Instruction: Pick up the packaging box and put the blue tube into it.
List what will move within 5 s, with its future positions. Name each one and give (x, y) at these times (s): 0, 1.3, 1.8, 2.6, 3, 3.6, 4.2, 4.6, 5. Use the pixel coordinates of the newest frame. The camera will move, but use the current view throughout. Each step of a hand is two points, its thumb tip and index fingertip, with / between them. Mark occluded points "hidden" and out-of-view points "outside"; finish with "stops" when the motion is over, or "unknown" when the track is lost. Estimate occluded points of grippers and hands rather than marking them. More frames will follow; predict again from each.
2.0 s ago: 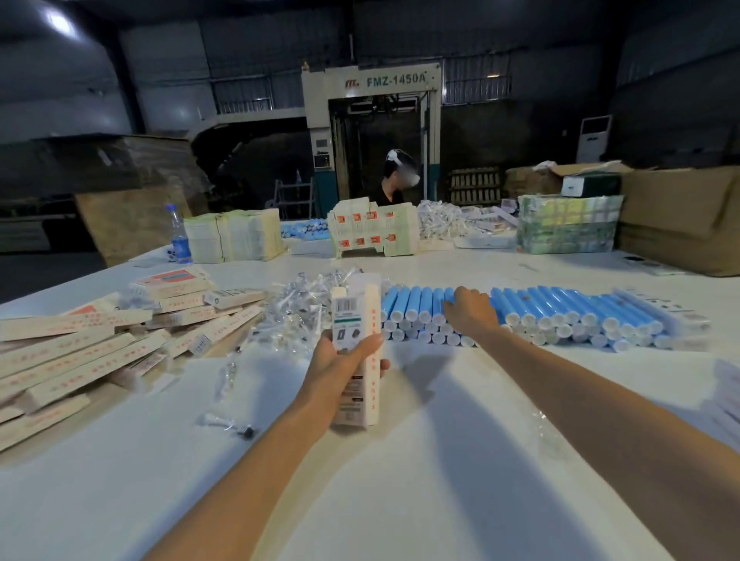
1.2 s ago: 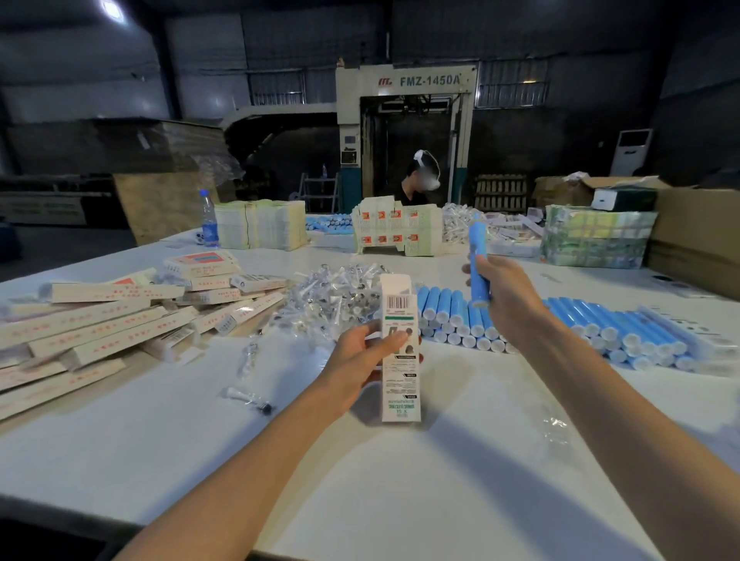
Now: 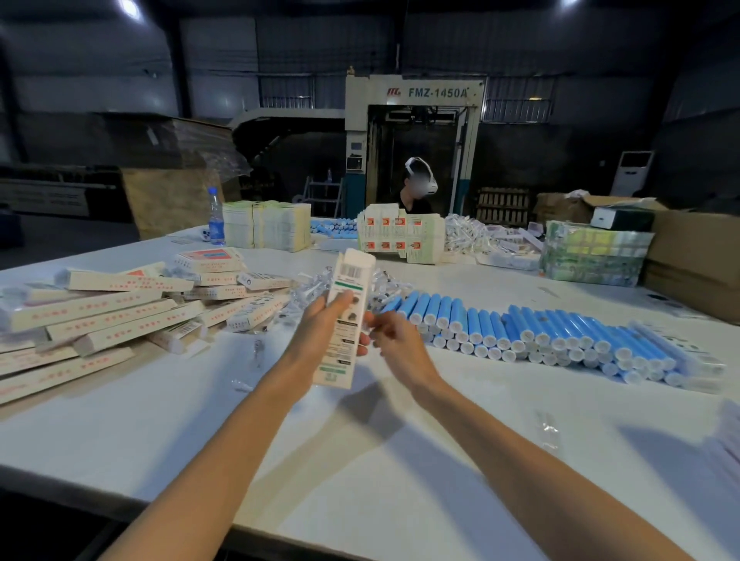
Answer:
white and pink packaging box: (343, 322) (377, 353) (383, 355) (407, 356) (415, 355) stops
small clear-wrapped part: (242, 386) (403, 262) hidden hidden hidden hidden hidden hidden hidden
left hand: (350, 295)/(358, 294) (393, 331)/(385, 322) (396, 334)/(392, 323) (423, 336)/(409, 293) (429, 335)/(410, 293) (432, 340)/(413, 291) (435, 338)/(407, 292) stops
right hand: (380, 337)/(371, 330) (407, 246)/(417, 223) (376, 281)/(380, 270) (423, 323)/(423, 297) (432, 304)/(427, 301) (439, 288)/(433, 287) (430, 292)/(431, 295) (433, 296)/(426, 297) (428, 316)/(421, 299)

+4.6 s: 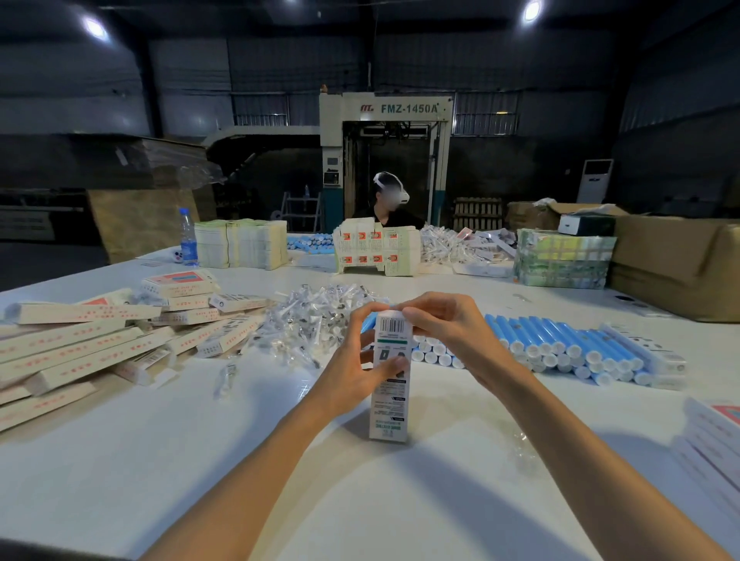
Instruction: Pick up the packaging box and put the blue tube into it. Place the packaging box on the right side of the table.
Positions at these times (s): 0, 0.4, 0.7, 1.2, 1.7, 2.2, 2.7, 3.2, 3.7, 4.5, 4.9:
white and pink packaging box: (391, 376) (390, 376) (390, 378) (388, 374) (528, 355) outside outside hidden hidden hidden hidden
white and pink packaging box: hidden hidden hidden hidden hidden hidden hidden hidden hidden (178, 353) (315, 345)
left hand: (409, 356)/(381, 304) (404, 353)/(379, 309) (404, 352)/(382, 315) (391, 353)/(367, 318) (399, 398)/(410, 391) (388, 403)/(399, 398) (395, 406)/(410, 405) (375, 401)/(388, 399) (188, 346)/(198, 332) (190, 317)/(183, 321) (313, 318)/(324, 320)
right hand: (406, 312)/(398, 313) (401, 332)/(394, 315) (402, 330)/(394, 315) (394, 349)/(370, 355) (530, 364)/(533, 348) outside outside (390, 356)/(389, 367) (333, 387)/(331, 396) (324, 392)/(322, 400) (355, 372)/(346, 376)

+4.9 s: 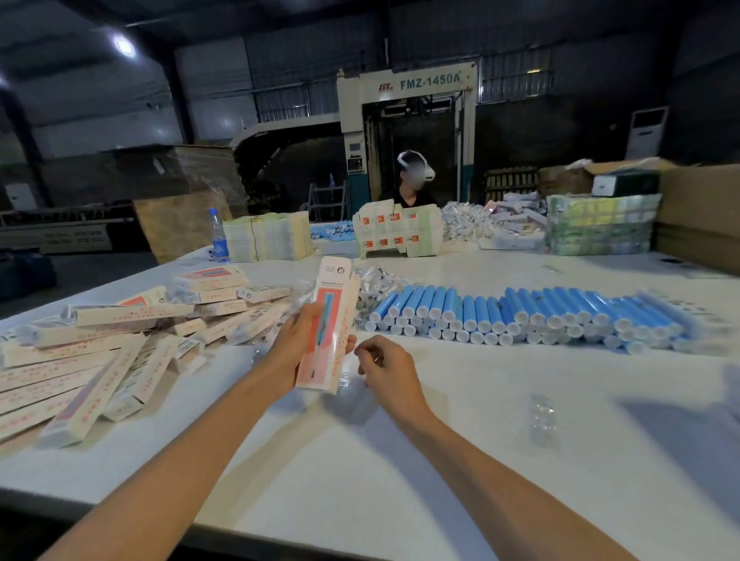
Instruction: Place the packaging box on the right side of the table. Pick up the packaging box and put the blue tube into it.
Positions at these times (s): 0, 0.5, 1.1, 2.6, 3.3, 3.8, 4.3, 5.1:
white and pink packaging box: (327, 327) (358, 338) (360, 337) (382, 343) (385, 346) (383, 352) stops
blue tube with white cap: hidden hidden (518, 305) (394, 269) hidden hidden hidden hidden
left hand: (322, 301)/(335, 303) (380, 316)/(367, 317) (365, 325)/(360, 314) (398, 328)/(390, 310) (399, 330)/(371, 279) (398, 338)/(375, 291) (398, 339)/(377, 289) (401, 340)/(364, 293)
right hand: (366, 352)/(358, 356) (511, 298)/(514, 294) (510, 309)/(512, 295) (388, 273)/(397, 263) (389, 318)/(393, 285) (401, 282)/(399, 283) (390, 281)/(388, 284) (385, 289)/(382, 291)

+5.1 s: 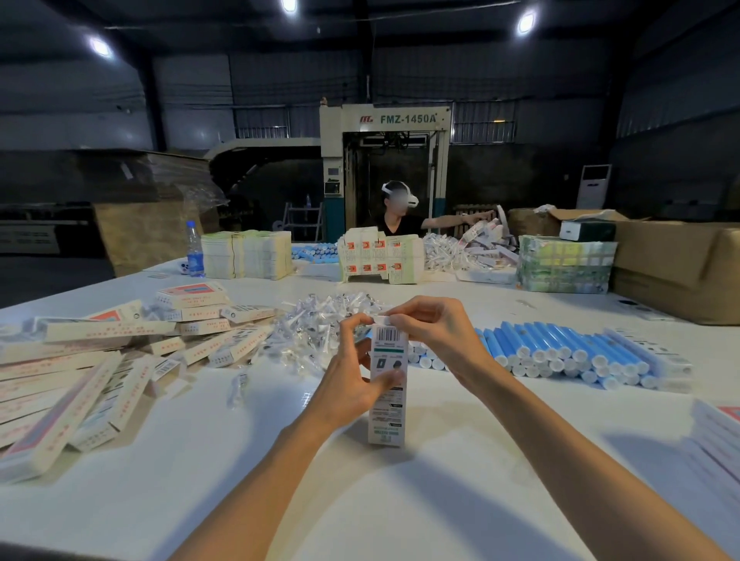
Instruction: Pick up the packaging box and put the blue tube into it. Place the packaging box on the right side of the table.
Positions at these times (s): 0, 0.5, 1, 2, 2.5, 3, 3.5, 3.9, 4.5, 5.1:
white and pink packaging box: (388, 383) (387, 382) (388, 384) (399, 385) (399, 354) (710, 336) outside hidden hidden hidden
white and pink packaging box: (62, 414) (62, 414) (62, 414) (62, 414) (62, 414) (62, 414) (62, 414) (62, 414) (62, 414) (84, 391)
left hand: (409, 370)/(369, 320) (407, 370)/(367, 318) (404, 370)/(374, 326) (405, 383)/(397, 355) (400, 363)/(393, 345) (405, 402)/(418, 397) (409, 411)/(423, 408) (413, 403)/(417, 411) (270, 380)/(276, 365) (125, 403)/(110, 393)
right hand: (393, 319)/(389, 320) (394, 320)/(385, 319) (402, 337)/(386, 323) (411, 342)/(418, 323) (412, 356)/(396, 356) (725, 366)/outside outside outside (404, 400)/(390, 396) (396, 398)/(382, 397)

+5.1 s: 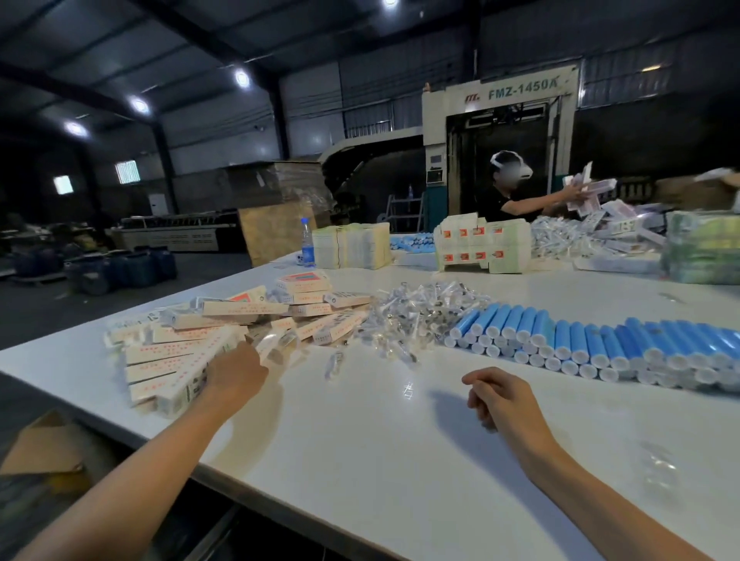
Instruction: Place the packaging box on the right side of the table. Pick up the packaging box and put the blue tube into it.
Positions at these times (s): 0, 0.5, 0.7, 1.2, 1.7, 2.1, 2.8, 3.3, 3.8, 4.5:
white and pink packaging box: (225, 353) (397, 322) (443, 327) (459, 344) (455, 347) (463, 354) (435, 351) (347, 341) (359, 342) (534, 380)
blue tube with white cap: hidden hidden hidden hidden (557, 294) (514, 245) hidden hidden hidden hidden
small clear-wrapped part: hidden hidden hidden hidden hidden hidden hidden hidden (423, 329) (536, 284)
left hand: (251, 365)/(241, 356) (406, 311)/(392, 315) (468, 327)/(447, 313) (463, 338)/(465, 333) (470, 342)/(465, 329) (483, 347)/(477, 331) (452, 343)/(450, 330) (354, 323)/(353, 318) (369, 329)/(370, 325) (547, 370)/(542, 358)
right hand: (480, 388)/(465, 386) (484, 382)/(468, 382) (515, 356)/(501, 348) (536, 317)/(550, 322) (550, 299)/(560, 304) (503, 255)/(543, 211) (465, 296)/(465, 282) (442, 342)/(440, 338) (437, 351)/(428, 342) (534, 275)/(540, 253)

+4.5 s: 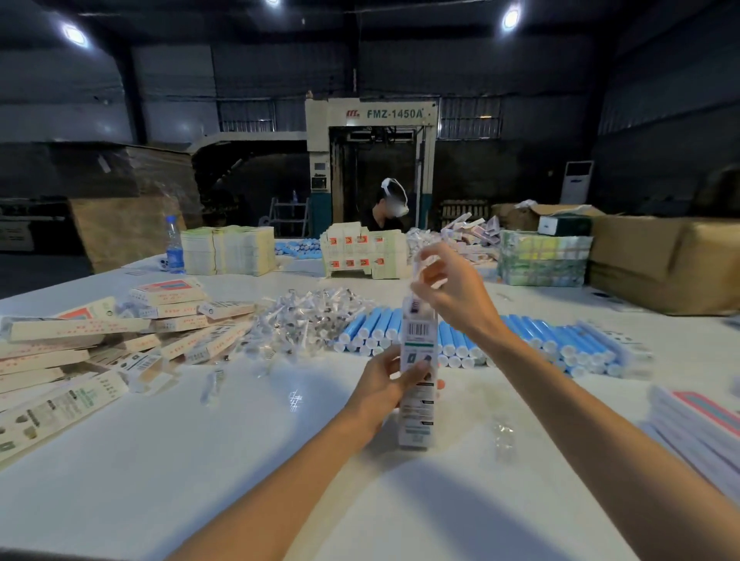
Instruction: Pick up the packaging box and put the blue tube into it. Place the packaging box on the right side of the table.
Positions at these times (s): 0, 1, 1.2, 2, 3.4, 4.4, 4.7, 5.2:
white and pink packaging box: (417, 377) (406, 377) (406, 378) (405, 381) (405, 381) (712, 358) outside outside
left hand: (426, 366)/(422, 356) (420, 358)/(401, 317) (421, 362)/(401, 319) (424, 363)/(398, 314) (414, 362)/(397, 321) (439, 422)/(452, 397) (436, 423)/(453, 401) (438, 422)/(453, 413)
right hand: (414, 282)/(419, 262) (417, 342)/(414, 320) (422, 323)/(419, 314) (414, 318)/(412, 319) (417, 354)/(418, 313) (705, 377)/(715, 348) outside outside

